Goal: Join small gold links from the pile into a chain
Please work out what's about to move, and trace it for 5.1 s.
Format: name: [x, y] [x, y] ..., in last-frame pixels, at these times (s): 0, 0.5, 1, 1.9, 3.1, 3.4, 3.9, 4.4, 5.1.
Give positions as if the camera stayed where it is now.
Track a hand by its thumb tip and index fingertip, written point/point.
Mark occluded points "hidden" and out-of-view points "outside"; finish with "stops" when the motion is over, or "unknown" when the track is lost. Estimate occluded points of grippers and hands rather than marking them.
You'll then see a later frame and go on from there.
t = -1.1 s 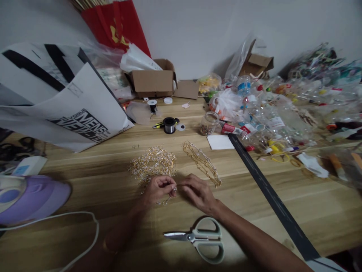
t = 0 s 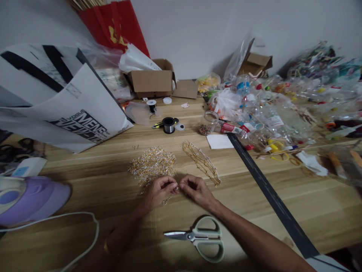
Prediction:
right hand: [179, 185]/[183, 190] [180, 185]/[181, 190] [180, 192]/[178, 192] [181, 191]/[179, 192] [181, 182]/[183, 189] [179, 187]/[180, 189] stops

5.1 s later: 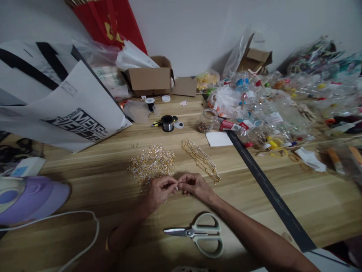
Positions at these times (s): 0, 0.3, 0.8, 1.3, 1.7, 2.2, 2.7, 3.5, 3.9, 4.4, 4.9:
left hand: [178, 185]/[178, 186] [178, 185]/[178, 186] [180, 185]/[177, 187] [178, 184]/[175, 185] [178, 184]/[176, 185] [180, 186]/[177, 186] [180, 185]/[176, 186] [177, 179]/[173, 182] [174, 176]/[170, 179] [176, 178]/[172, 181] [178, 183]/[176, 186]

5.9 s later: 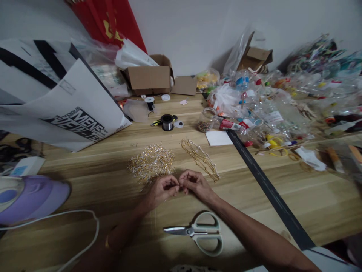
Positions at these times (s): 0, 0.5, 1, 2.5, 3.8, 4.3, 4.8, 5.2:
right hand: [179, 181]/[181, 183] [179, 181]/[181, 183] [179, 181]/[181, 183] [179, 181]/[180, 184] [178, 183]/[180, 185] [179, 182]/[181, 185] [178, 182]/[180, 185] [183, 176]/[183, 174]

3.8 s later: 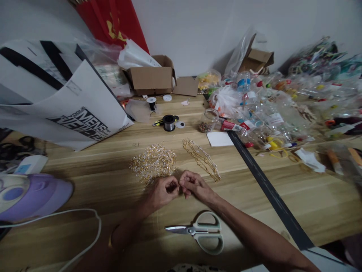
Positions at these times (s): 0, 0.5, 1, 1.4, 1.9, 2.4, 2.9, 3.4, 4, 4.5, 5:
left hand: [179, 190]/[179, 191] [180, 190]/[178, 190] [183, 188]/[179, 189] [181, 185]/[176, 187] [175, 179]/[173, 182] [177, 182]/[174, 184] [180, 182]/[179, 189] [182, 191]/[182, 188] [179, 190]/[181, 190] [178, 190]/[178, 195] [177, 193]/[178, 196]
right hand: [180, 182]/[182, 185] [181, 182]/[183, 185] [181, 181]/[182, 184] [186, 176]/[185, 174] [183, 178]/[183, 175] [179, 186]/[179, 186] [181, 182]/[182, 186] [185, 175]/[186, 178] [186, 173]/[187, 176] [185, 176]/[185, 178] [181, 185]/[180, 186]

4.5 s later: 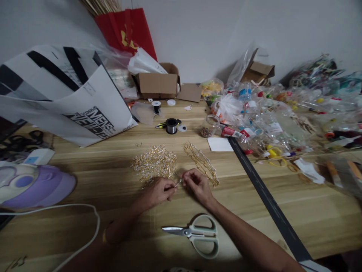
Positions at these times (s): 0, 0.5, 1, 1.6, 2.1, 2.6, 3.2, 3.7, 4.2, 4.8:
short gold link chain: [177, 185] [173, 192] [171, 194] [169, 194] [166, 195] [166, 196] [163, 197] [161, 198] [160, 200] [159, 193]
left hand: [177, 191]/[176, 196] [176, 193]/[176, 197] [168, 196]/[174, 194] [164, 198]/[172, 196] [159, 200]/[165, 197] [156, 201]/[161, 201] [152, 201]/[159, 199] [153, 200]/[154, 201] [155, 195]/[154, 202] [150, 188]/[149, 192]
right hand: [185, 177]/[185, 179] [180, 185]/[179, 187] [178, 189]/[177, 192] [178, 188]/[177, 191] [177, 190]/[176, 192] stops

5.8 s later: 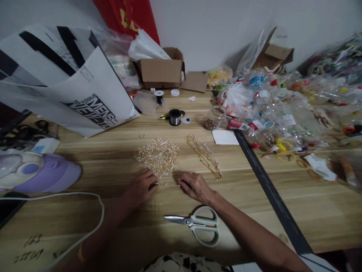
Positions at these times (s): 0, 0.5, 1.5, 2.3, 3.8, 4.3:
short gold link chain: [163, 184] [162, 187] [163, 187] [163, 186] [170, 184] [171, 185]
small gold link: hidden hidden hidden [160, 169] [177, 176] [178, 177]
left hand: [157, 184]/[157, 187] [150, 193]/[151, 196] [159, 176]/[159, 182] [164, 168]/[161, 172] [179, 180]/[177, 176] [181, 181]/[177, 178]
right hand: [179, 183]/[178, 185] [179, 182]/[178, 185] [179, 182]/[178, 185] [179, 182]/[178, 184] [180, 180]/[175, 175] [180, 179]/[178, 180]

